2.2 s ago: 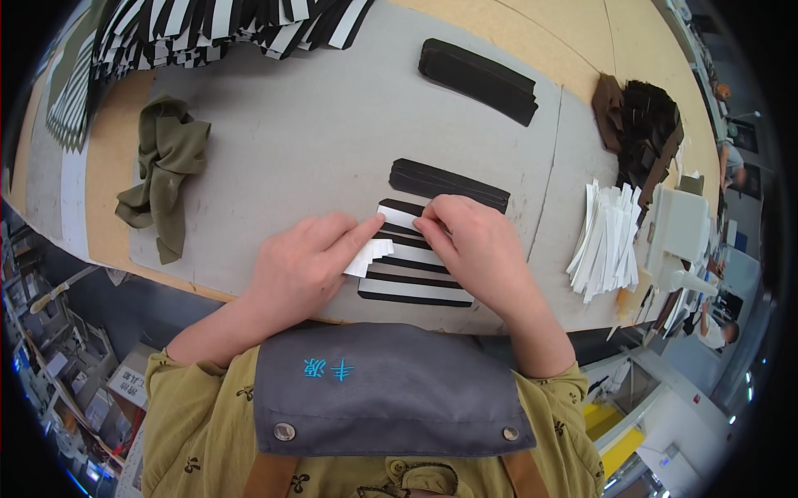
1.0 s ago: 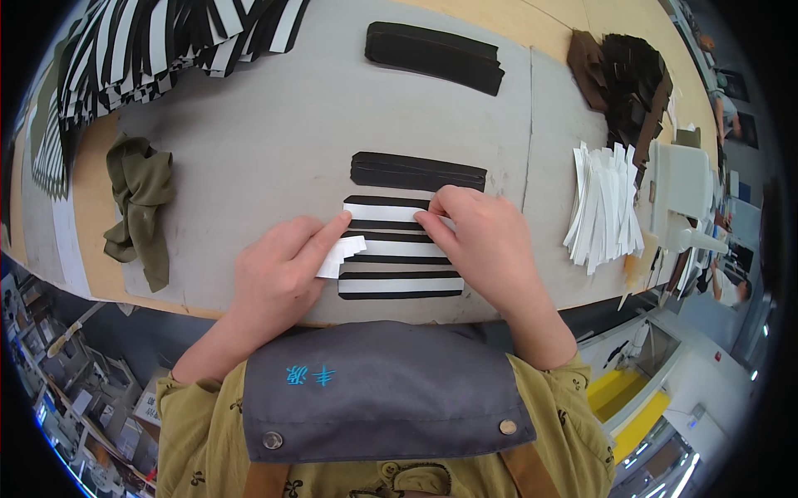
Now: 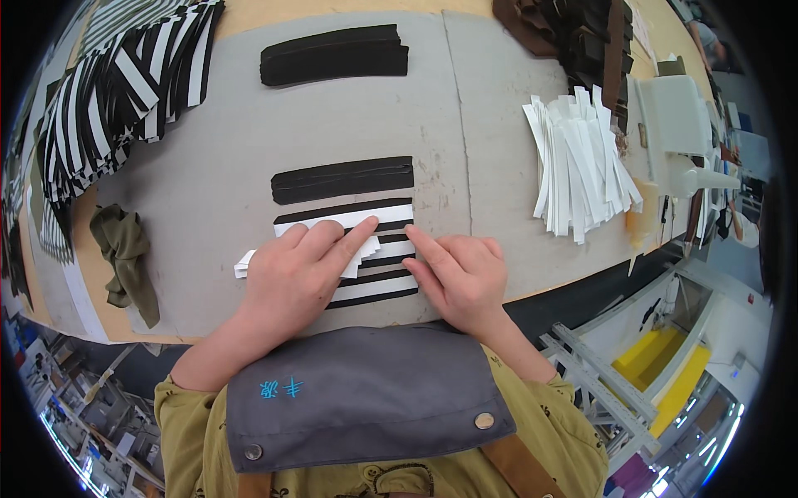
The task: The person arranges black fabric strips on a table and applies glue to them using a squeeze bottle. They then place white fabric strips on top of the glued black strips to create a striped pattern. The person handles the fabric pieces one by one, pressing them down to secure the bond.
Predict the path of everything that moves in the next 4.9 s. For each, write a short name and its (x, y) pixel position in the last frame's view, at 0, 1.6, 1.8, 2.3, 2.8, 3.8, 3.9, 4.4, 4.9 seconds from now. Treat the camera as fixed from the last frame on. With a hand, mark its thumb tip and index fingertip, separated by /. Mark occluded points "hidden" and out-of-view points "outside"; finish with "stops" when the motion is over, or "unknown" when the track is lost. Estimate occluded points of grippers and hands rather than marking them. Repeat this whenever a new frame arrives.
bundle of white strips: (353, 256) (293, 284) (295, 284) (276, 270) (312, 276) (307, 284) (292, 275) (292, 245) (294, 243)
white fabric strip: hidden hidden hidden hidden hidden (348, 298) (339, 276) (340, 197) (329, 184)
left hand: (316, 261)/(368, 223) (282, 282)/(293, 244) (282, 282)/(293, 244) (270, 274)/(287, 271) (319, 282)/(323, 277) (331, 290)/(327, 282) (324, 283)/(320, 275) (277, 248)/(287, 210) (283, 246)/(292, 206)
right hand: (411, 261)/(413, 232) (330, 284)/(316, 228) (331, 282)/(317, 227) (326, 283)/(325, 245) (346, 261)/(334, 260) (339, 280)/(341, 267) (335, 283)/(338, 268) (327, 196)/(343, 195) (319, 178)/(338, 182)

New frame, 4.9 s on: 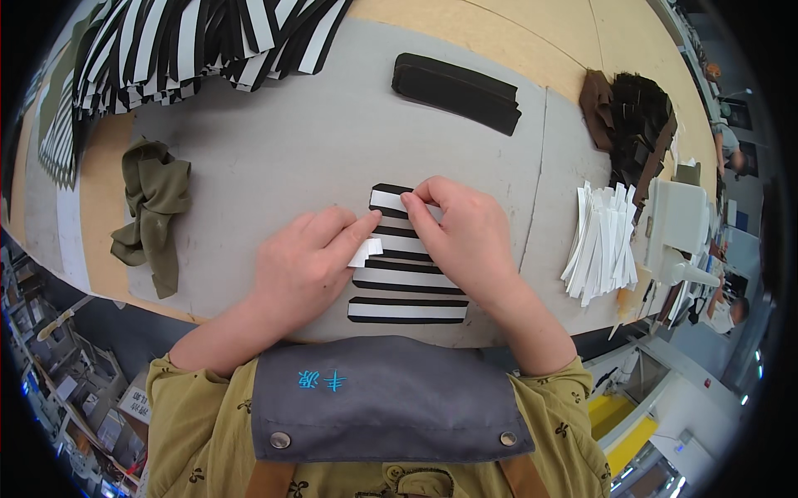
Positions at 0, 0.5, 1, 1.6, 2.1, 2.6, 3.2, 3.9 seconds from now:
bundle of white strips: (364, 251) (364, 250) (363, 242) (359, 242) (364, 250) (429, 249) (313, 173) (562, 283)
white fabric strip: (411, 205) (410, 205) (426, 209) (426, 206) (447, 210) stops
left hand: (347, 250)/(376, 216) (343, 251)/(375, 214) (355, 241)/(378, 207) (346, 240)/(374, 207) (352, 249)/(389, 213) (417, 249)/(454, 215) (336, 179)/(350, 167) (450, 254)/(460, 184)
right hand: (410, 198)/(421, 207) (408, 198)/(422, 209) (440, 208)/(455, 215) (450, 208)/(465, 217) (500, 228)/(515, 226) (458, 264)/(485, 226) (459, 262)/(487, 222) (554, 277)/(543, 263)

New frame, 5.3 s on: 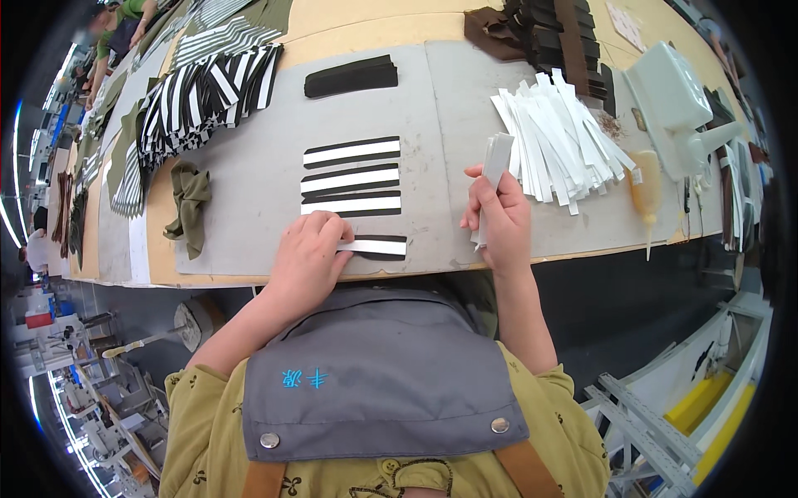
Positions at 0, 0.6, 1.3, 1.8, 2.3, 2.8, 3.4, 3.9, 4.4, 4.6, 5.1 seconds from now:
bundle of white strips: (490, 181) (490, 185) (491, 185) (491, 184) (495, 183) (470, 186) (597, 150) hidden hidden hidden hidden
black fabric strip: (355, 247) (355, 211) (351, 153) (359, 117) (310, 106) (181, 107) hidden hidden hidden hidden hidden
black fabric strip: (350, 204) (365, 219) (362, 163) (367, 123) (314, 107) hidden hidden hidden hidden hidden hidden
black fabric strip: (350, 179) (350, 179) (364, 157) (366, 118) (310, 104) hidden hidden hidden hidden hidden hidden
black fabric strip: (352, 152) (352, 152) (358, 147) (363, 109) (308, 100) hidden hidden hidden hidden hidden hidden
amber glue squeeze bottle: (646, 187) (646, 187) (646, 187) (646, 187) (646, 187) (646, 187) (646, 187) (644, 167) (660, 168) (660, 168) hidden
left hand: (346, 253)/(346, 235) (340, 222)/(344, 199) (336, 173)/(340, 149) (345, 134)/(347, 113) (302, 120)/(302, 98) (190, 125)/(173, 106) (230, 223)/(227, 207) (232, 220)/(232, 212) (228, 223)/(225, 218) (240, 219)/(237, 214) (273, 253)/(269, 219)
right hand: (480, 178)/(465, 172) (478, 182)/(464, 176) (478, 186)/(465, 180) (478, 187)/(468, 181) (483, 186)/(474, 181) (465, 196)/(462, 184) (579, 158)/(606, 143) (647, 170)/(652, 162) (603, 164)/(615, 134) (512, 204)/(521, 172) (509, 257)/(512, 212)

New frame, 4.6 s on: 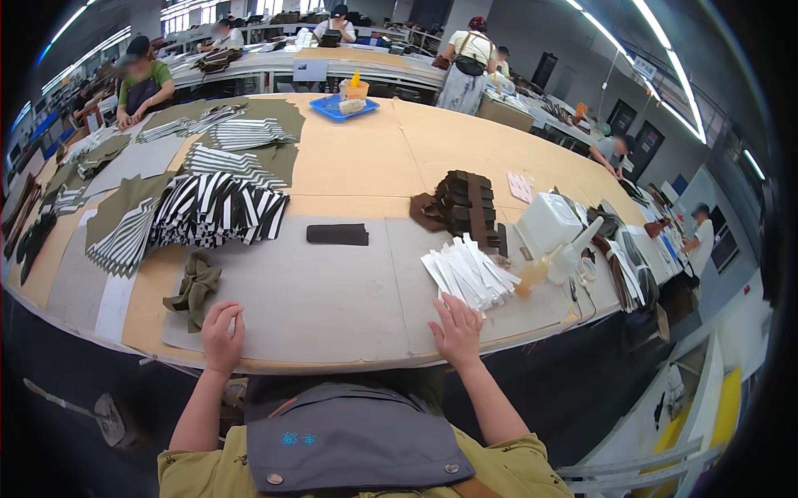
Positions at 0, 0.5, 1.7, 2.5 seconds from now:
left hand: (239, 315)/(239, 309) (261, 349)/(261, 322) outside outside
right hand: (437, 322)/(443, 297) (440, 360)/(438, 330) (430, 358)/(420, 332) (388, 398)/(391, 368)

